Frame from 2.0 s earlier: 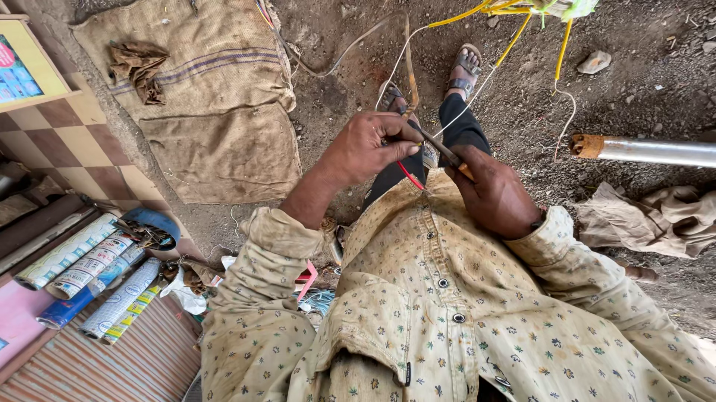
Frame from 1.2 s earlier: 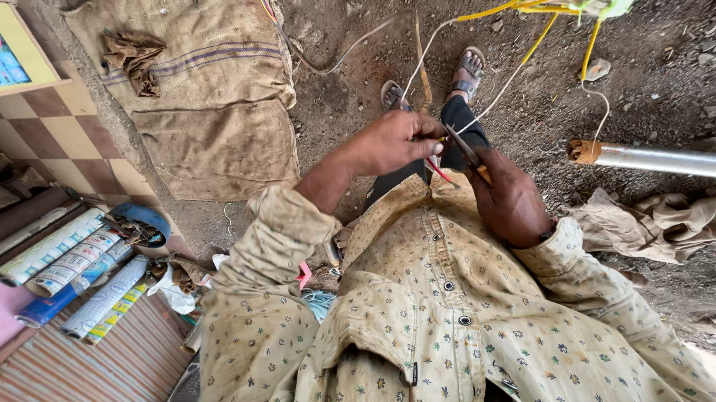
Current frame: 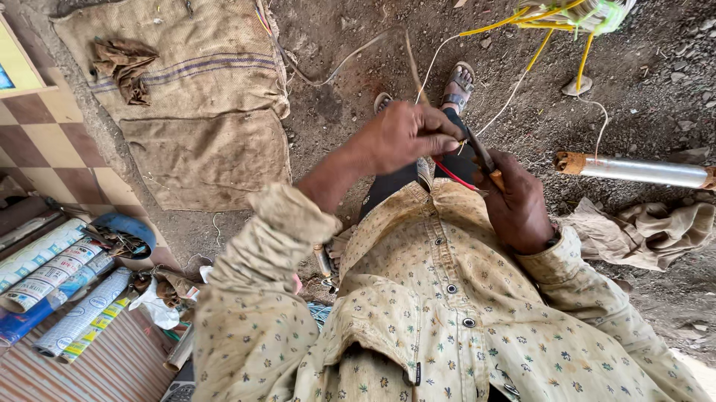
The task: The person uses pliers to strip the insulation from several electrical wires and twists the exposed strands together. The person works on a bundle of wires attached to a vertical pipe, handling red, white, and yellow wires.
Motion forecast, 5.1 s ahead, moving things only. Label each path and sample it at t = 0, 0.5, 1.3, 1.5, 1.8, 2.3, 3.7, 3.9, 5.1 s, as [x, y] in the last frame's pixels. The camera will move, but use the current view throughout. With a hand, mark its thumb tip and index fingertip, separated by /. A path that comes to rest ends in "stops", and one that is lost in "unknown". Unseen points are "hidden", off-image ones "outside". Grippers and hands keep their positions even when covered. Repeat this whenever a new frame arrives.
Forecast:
orange-handled pliers: [490, 169] [492, 170] [496, 170] [504, 170] [508, 168] [512, 167] [511, 175] [516, 177] [547, 213]
three-core cable with red, yellow and blue wires: [421, 89] [413, 79] [427, 91] [428, 94] [420, 85] [422, 70] [426, 88] [419, 83] [422, 110]
white lead wire with yellow sleeve: [451, 38] [447, 31] [444, 30] [449, 37] [447, 36] [449, 41] [453, 35] [454, 36] [451, 53]
white lead wire with yellow sleeve: [525, 74] [526, 78] [528, 77] [533, 76] [533, 71] [532, 73] [534, 78] [536, 80] [522, 91]
left hand: [452, 147]/[459, 136] [467, 155]/[456, 147] [473, 157]/[469, 143] [474, 151]/[475, 138] [481, 149]/[476, 138] [477, 144]/[476, 138] [475, 158]/[480, 146] [479, 151]/[484, 141] [499, 181]/[495, 182]
right hand: [476, 176]/[481, 156] [478, 177]/[483, 154] [483, 178]/[486, 155] [495, 183]/[494, 154] [492, 172]/[493, 151] [492, 170]/[498, 150] [498, 183]/[502, 162] [503, 181]/[508, 158] [541, 221]/[537, 217]

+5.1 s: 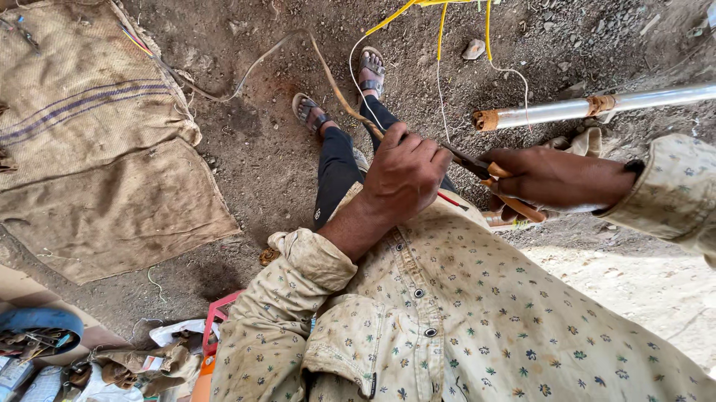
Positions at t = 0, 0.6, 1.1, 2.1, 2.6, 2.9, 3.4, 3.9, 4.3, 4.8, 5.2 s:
orange-handled pliers: [490, 174] [452, 168] [415, 149] [454, 158] [448, 158] [432, 155] [399, 155] [396, 131] [420, 144] [407, 131] [410, 132]
three-core cable with red, yellow and blue wires: [347, 105] [340, 90] [354, 84] [344, 80] [350, 85] [348, 86] [344, 78] [357, 66] stops
white lead wire with yellow sleeve: [360, 40] [353, 38] [350, 23] [354, 16] [356, 24] [353, 20] [355, 22] [364, 13] [361, 5] [367, 13] [357, 11]
white lead wire with yellow sleeve: [439, 65] [422, 59] [423, 54] [431, 63] [434, 71] [418, 58] [411, 55] [419, 44] [426, 46] [426, 44] [419, 44]
left hand: [442, 157]/[439, 159] [427, 150]/[422, 144] [409, 133]/[407, 130] [402, 160]/[403, 159] [405, 167]/[405, 169] [390, 153]/[394, 145] [377, 130]/[375, 124] [387, 113]/[386, 112] [399, 123]/[399, 113] [400, 115]/[396, 112] [393, 114]/[390, 113]
right hand: [488, 184]/[482, 180] [441, 181]/[438, 174] [399, 155]/[392, 144] [452, 167]/[454, 172] [440, 163]/[452, 170] [425, 169]/[441, 176] [385, 162]/[385, 156] [377, 131]/[373, 119] [411, 153]/[407, 129] [391, 120]/[387, 111] [396, 142]/[389, 114]

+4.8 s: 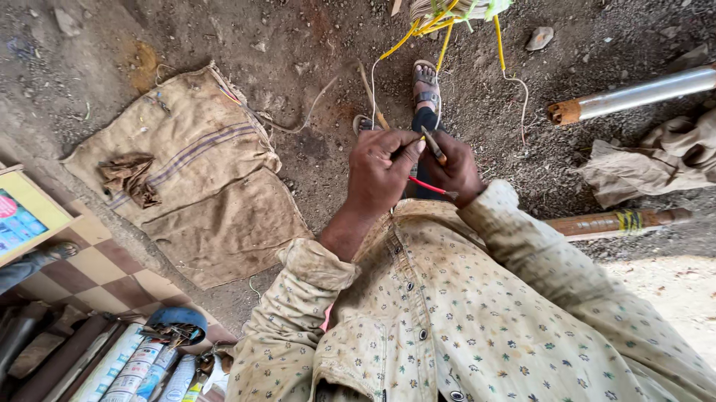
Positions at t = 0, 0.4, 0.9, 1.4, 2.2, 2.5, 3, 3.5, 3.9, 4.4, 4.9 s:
orange-handled pliers: [439, 154] [433, 158] [501, 187] [486, 183] [478, 186] [480, 183] [467, 175] [433, 165] [438, 165] [428, 146] [437, 135]
three-core cable with red, yellow and blue wires: [375, 106] [372, 108] [371, 118] [376, 128] [380, 129] [384, 128] [375, 128] [360, 125] [364, 118] stops
white lead wire with yellow sleeve: [377, 61] [365, 63] [370, 62] [360, 89] [360, 83] [358, 85] [350, 94] [358, 81] [360, 62] [368, 65] [361, 57]
white lead wire with yellow sleeve: [437, 75] [428, 78] [449, 91] [453, 104] [448, 101] [452, 100] [433, 92] [423, 86] [420, 79] [425, 77] [434, 75]
left hand: [421, 144]/[418, 141] [412, 145]/[409, 144] [427, 168]/[435, 163] [439, 180]/[436, 184] [440, 180]/[440, 182] [440, 181]/[440, 182] [420, 171]/[422, 161] [401, 156]/[396, 152] [392, 154]/[388, 152] [397, 150]/[393, 143] [405, 195]/[399, 162]
right hand: [421, 146]/[416, 138] [419, 170]/[412, 144] [488, 200]/[493, 198] [469, 200]/[481, 199] [466, 198]/[475, 200] [460, 193]/[470, 198] [453, 192]/[467, 190] [419, 174]/[414, 150] [420, 161]/[421, 150] [414, 131]/[406, 128] [420, 148]/[425, 133]

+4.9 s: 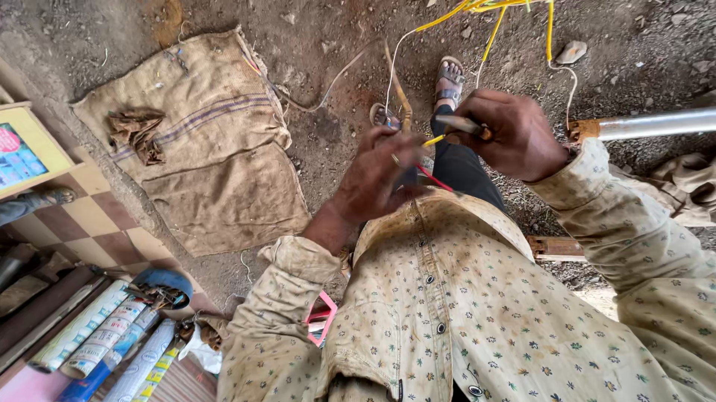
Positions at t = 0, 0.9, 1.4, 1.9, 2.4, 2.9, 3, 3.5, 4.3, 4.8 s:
orange-handled pliers: [472, 127] [624, 37] outside hidden hidden hidden hidden hidden hidden hidden
three-core cable with red, yellow and blue wires: [403, 100] [437, 102] [477, 93] [452, 101] [424, 96] [435, 124] [430, 129] [439, 115] stops
white lead wire with yellow sleeve: [411, 32] [407, 47] [405, 72] [407, 60] [415, 46] [422, 55] [420, 61] [423, 63] stops
white lead wire with yellow sleeve: [482, 64] [464, 54] [450, 74] [461, 60] [473, 53] [485, 59] [480, 63] stops
left hand: [430, 184]/[429, 148] [451, 175]/[455, 169] [481, 180]/[488, 165] [477, 164]/[488, 149] [492, 145]/[497, 130] [514, 176]/[513, 164] [509, 173]/[507, 164] [515, 166]/[514, 160] [510, 163]/[507, 156] [516, 166]/[512, 163]
right hand: [452, 138]/[460, 124] [597, 31]/[593, 39] outside unknown

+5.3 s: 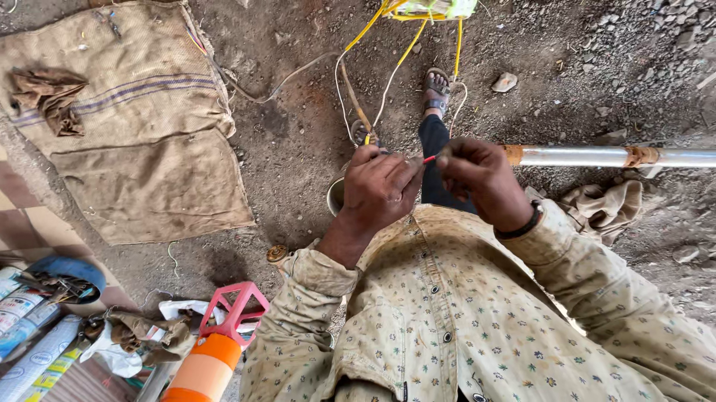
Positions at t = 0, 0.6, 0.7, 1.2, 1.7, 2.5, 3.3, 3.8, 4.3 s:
left hand: [420, 165]/[417, 161] [418, 169]/[414, 163] [417, 173]/[415, 165] [411, 176]/[414, 171] [412, 173]/[407, 180] [419, 173]/[419, 160] [428, 164]/[420, 162] [430, 166]/[425, 164] [436, 163]/[433, 160]
right hand: [441, 171]/[438, 171] [439, 200]/[435, 199] [445, 182]/[440, 180] [439, 184]/[442, 185] [453, 183]/[445, 166] [452, 168]/[450, 161] [447, 166]/[446, 162] [450, 164]/[450, 163] [459, 162]/[460, 163]

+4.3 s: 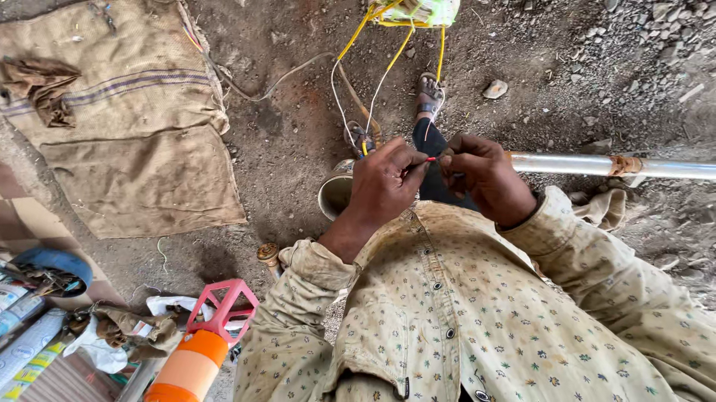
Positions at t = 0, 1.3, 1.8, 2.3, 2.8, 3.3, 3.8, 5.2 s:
orange-handled pliers: hidden hidden hidden hidden [440, 172] [432, 157] [449, 159] [442, 163]
three-core cable with red, yellow and blue wires: [362, 109] [380, 106] [390, 124] [388, 116] [389, 110] [380, 113] [389, 115] [381, 118]
white lead wire with yellow sleeve: [336, 65] [336, 73] [329, 96] [330, 84] [337, 71] [339, 64] [345, 69] [340, 68]
white lead wire with yellow sleeve: [387, 71] [387, 73] [368, 106] [372, 87] [385, 76] stops
white lead wire with yellow sleeve: [439, 85] [435, 90] [419, 112] [425, 104] [424, 91] [424, 81] stops
left hand: [423, 165]/[421, 161] [416, 188]/[412, 182] [419, 182]/[413, 178] [417, 159]/[413, 156] [421, 159]/[422, 148] [426, 149]/[421, 139] [426, 146]/[425, 137] [431, 155]/[425, 153]
right hand: [446, 164]/[447, 165] [532, 26]/outside unknown

